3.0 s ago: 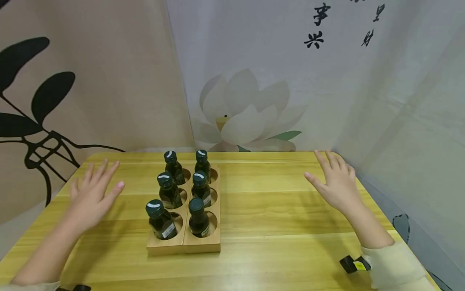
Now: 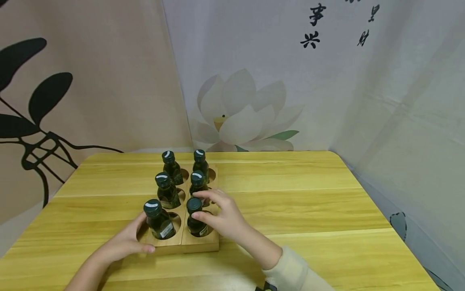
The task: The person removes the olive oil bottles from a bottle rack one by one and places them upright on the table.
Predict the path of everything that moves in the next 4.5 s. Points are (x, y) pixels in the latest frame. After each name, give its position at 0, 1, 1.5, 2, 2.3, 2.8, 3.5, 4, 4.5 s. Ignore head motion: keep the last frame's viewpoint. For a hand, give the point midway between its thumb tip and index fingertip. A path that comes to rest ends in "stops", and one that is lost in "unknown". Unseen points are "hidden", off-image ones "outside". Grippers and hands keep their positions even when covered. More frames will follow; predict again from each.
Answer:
slim dark bottle with plain cap: (196, 219) (198, 215) (209, 198) (228, 171) (232, 158) (232, 153) (231, 166) stops
right hand: (189, 204) (191, 197) (204, 178) (225, 150) (229, 137) (230, 134) (229, 149) (229, 154) (232, 147)

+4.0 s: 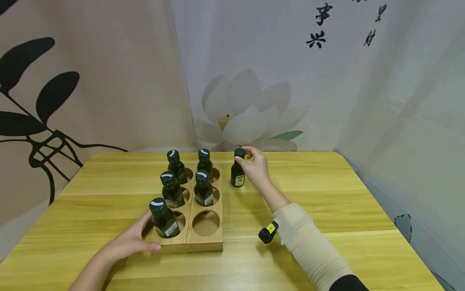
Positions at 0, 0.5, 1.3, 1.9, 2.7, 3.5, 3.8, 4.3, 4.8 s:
green olive oil bottle: (204, 189) (204, 189) (204, 189) (204, 189) (204, 189) (208, 182) (216, 177) (238, 169) (259, 161)
right hand: (233, 154) (236, 146) (208, 168) (198, 176) (196, 176) (202, 165) (210, 159) (234, 148) (256, 141)

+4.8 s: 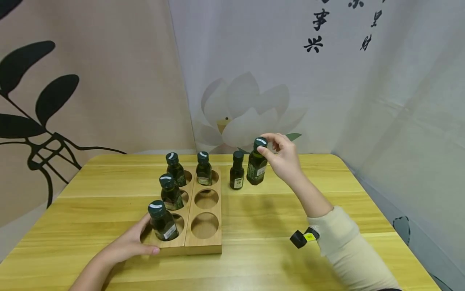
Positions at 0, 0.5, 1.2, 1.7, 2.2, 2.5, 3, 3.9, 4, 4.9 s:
right hand: (254, 144) (260, 140) (257, 151) (256, 155) (253, 146) (236, 144) (211, 149) (198, 156) (197, 155) (198, 142)

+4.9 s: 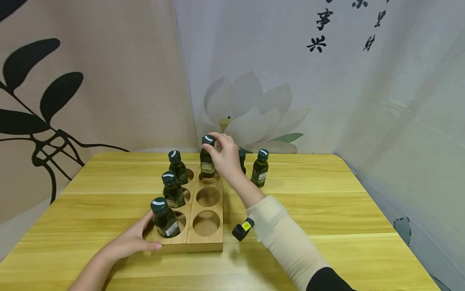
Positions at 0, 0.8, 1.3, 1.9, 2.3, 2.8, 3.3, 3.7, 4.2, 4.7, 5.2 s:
green olive oil bottle: (208, 158) (230, 142) (259, 133) (289, 133) (292, 144) (286, 157) (283, 166) stops
right hand: (201, 140) (225, 122) (255, 112) (287, 113) (291, 124) (285, 140) (281, 150) (280, 154) (283, 150) (275, 144) (232, 160)

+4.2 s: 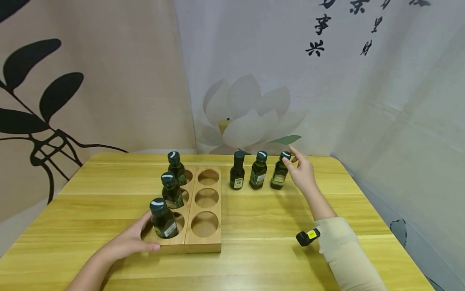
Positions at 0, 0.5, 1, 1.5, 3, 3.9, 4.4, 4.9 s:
green olive oil bottle: (164, 219) (164, 219) (164, 219) (164, 219) (165, 216) (201, 179) (231, 166) (240, 170)
right hand: (281, 152) (274, 146) (231, 161) (178, 190) (154, 199) (196, 158) (227, 146) (238, 150)

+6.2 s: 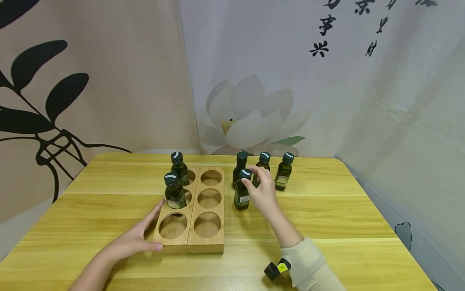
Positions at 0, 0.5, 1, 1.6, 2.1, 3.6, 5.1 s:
green olive oil bottle: (174, 192) (174, 192) (174, 192) (174, 192) (176, 192) (194, 166) (270, 150)
right hand: (240, 173) (239, 173) (223, 164) (177, 174) (166, 177) (185, 143) (269, 130)

